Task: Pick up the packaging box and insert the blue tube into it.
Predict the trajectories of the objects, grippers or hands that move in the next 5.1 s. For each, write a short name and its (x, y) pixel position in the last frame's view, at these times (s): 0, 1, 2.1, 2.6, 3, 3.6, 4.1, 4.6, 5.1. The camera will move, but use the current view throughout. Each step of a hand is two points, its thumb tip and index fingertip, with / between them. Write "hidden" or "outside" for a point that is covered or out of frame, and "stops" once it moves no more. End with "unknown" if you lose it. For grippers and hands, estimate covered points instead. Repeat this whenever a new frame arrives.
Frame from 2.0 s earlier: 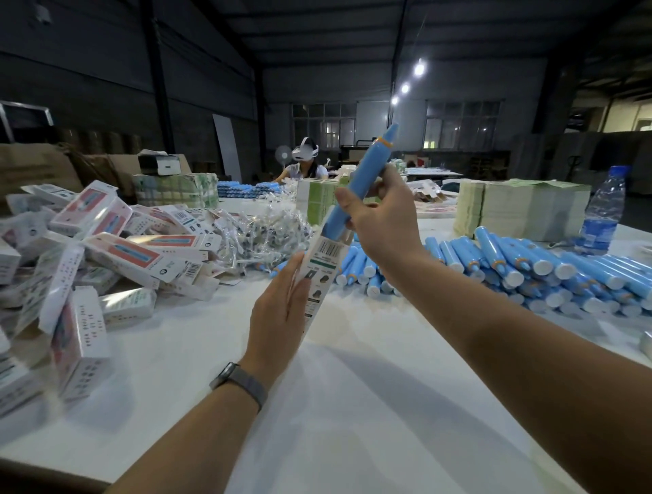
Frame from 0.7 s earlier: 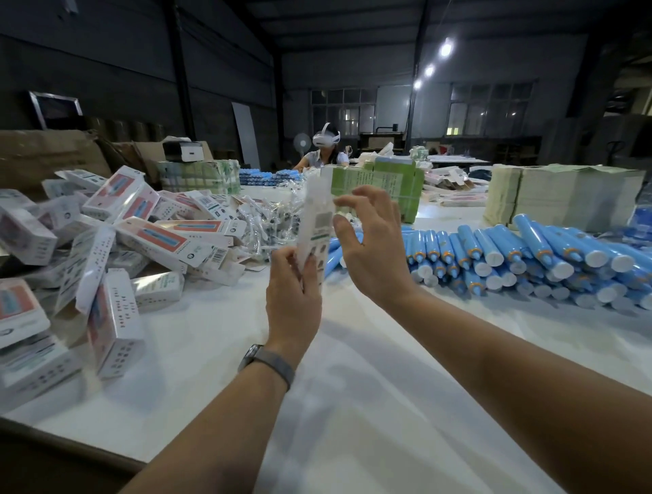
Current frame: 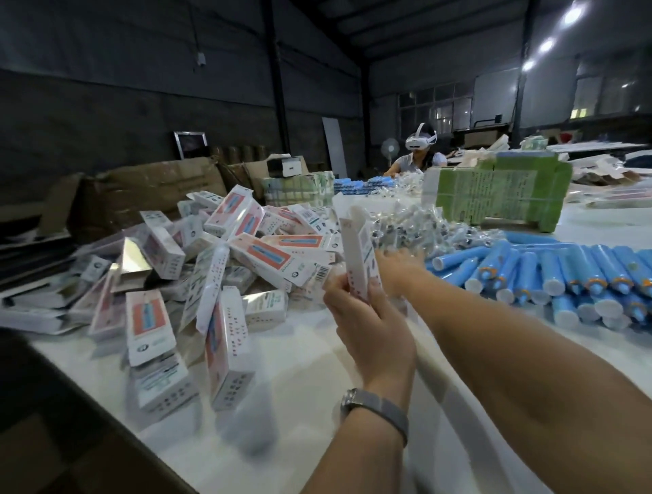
white packaging box: (361, 260) (433, 275) (489, 316) (488, 341) (486, 346) (477, 343) (473, 338) (474, 339) (480, 343)
left hand: (370, 279)/(356, 273) (425, 288)/(418, 284) (472, 283)/(447, 231) (464, 277)/(449, 222) (460, 278)/(465, 242) (454, 276)/(451, 240) (451, 272)/(459, 237) (460, 276)/(436, 237) (460, 277)/(453, 236)
right hand: (374, 277)/(375, 258) (480, 193)/(512, 142) (476, 233)/(488, 213) (481, 240)/(500, 221) (470, 241)/(489, 218) (468, 245)/(472, 258) (459, 238)/(487, 200) (468, 266)/(453, 245) (456, 254)/(451, 242)

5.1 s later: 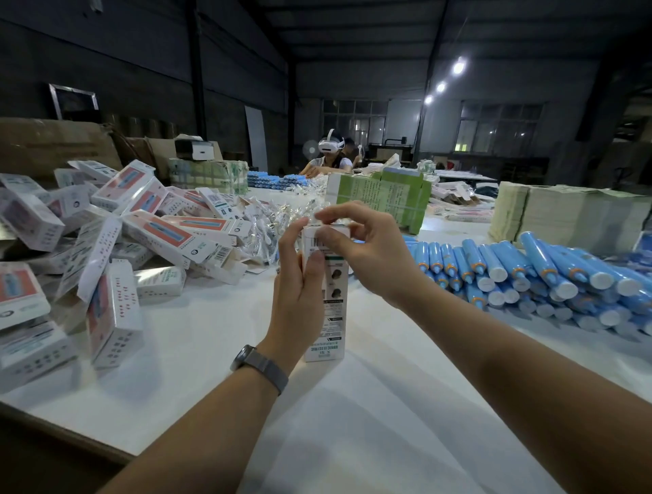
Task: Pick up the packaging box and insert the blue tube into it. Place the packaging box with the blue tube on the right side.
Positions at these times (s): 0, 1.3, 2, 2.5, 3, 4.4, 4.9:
left hand: (318, 246)/(314, 216) (314, 246)/(304, 206) (313, 244)/(309, 206) (314, 245)/(312, 209) (314, 245)/(317, 217) unknown
right hand: (319, 231)/(315, 222) (306, 217)/(310, 230) (317, 219)/(308, 228) (321, 224)/(323, 227) (339, 215)/(319, 226) unknown

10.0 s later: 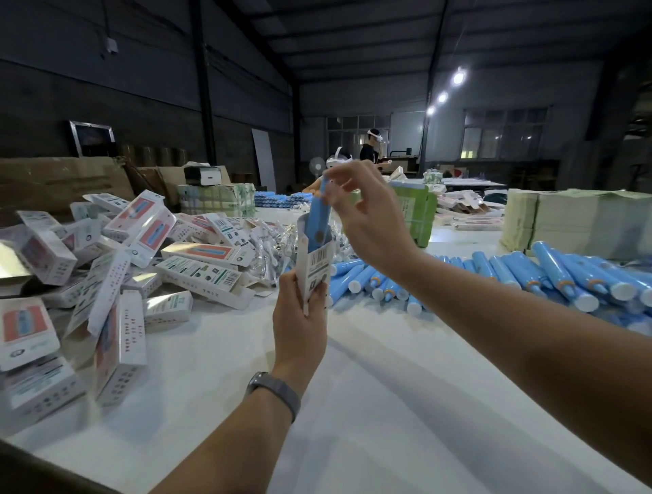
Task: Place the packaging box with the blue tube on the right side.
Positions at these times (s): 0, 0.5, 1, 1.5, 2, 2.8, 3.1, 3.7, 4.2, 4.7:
white packaging box: (316, 265) (245, 265) (257, 261) (299, 270) (319, 278) (324, 283) (323, 295) (327, 303) stops
blue tube: (318, 222) (238, 238) hidden hidden hidden hidden hidden hidden hidden hidden
left hand: (320, 282)/(308, 282) (257, 272)/(247, 274) (268, 272)/(259, 270) (310, 278)/(296, 272) (325, 285)/(314, 279) (327, 286)/(319, 281) (332, 284)/(328, 272) (323, 272)/(321, 236) (324, 268)/(322, 235) (320, 264)/(317, 230)
right hand: (326, 188)/(322, 188) (320, 221)/(314, 217) (302, 299)/(294, 299) (323, 222)/(340, 178) (330, 221)/(338, 189) (339, 241)/(334, 233) (335, 244)/(333, 222) (338, 246)/(338, 226) (338, 243)/(328, 242) (332, 242)/(331, 236)

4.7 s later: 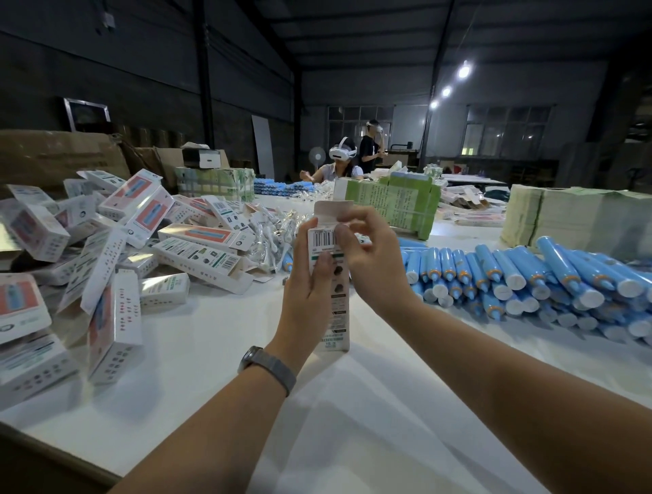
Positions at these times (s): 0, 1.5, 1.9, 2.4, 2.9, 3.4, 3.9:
left hand: (326, 248)/(325, 212) (329, 257)/(314, 224) stops
right hand: (339, 226)/(338, 219) (320, 231)/(316, 230) (322, 220)/(318, 227) (324, 223)/(315, 231) (324, 223)/(311, 227) (342, 226)/(321, 224) (337, 219)/(335, 232)

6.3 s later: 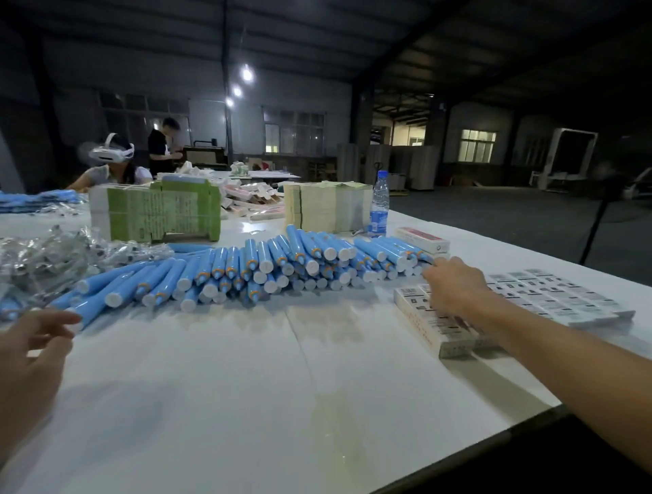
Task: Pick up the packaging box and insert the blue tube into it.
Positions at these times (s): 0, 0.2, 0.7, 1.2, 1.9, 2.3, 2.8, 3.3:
white packaging box: outside outside outside outside outside outside (2, 317) outside
left hand: (69, 339)/(76, 322) (64, 340)/(82, 317) outside outside outside outside (45, 304)/(26, 298) (49, 300)/(27, 293)
right hand: (435, 288)/(428, 278) (346, 291)/(340, 275) (55, 363)/(58, 339) (51, 363)/(49, 349) (52, 362)/(53, 342) (109, 333)/(111, 295) (172, 310)/(164, 293) (180, 304)/(158, 294)

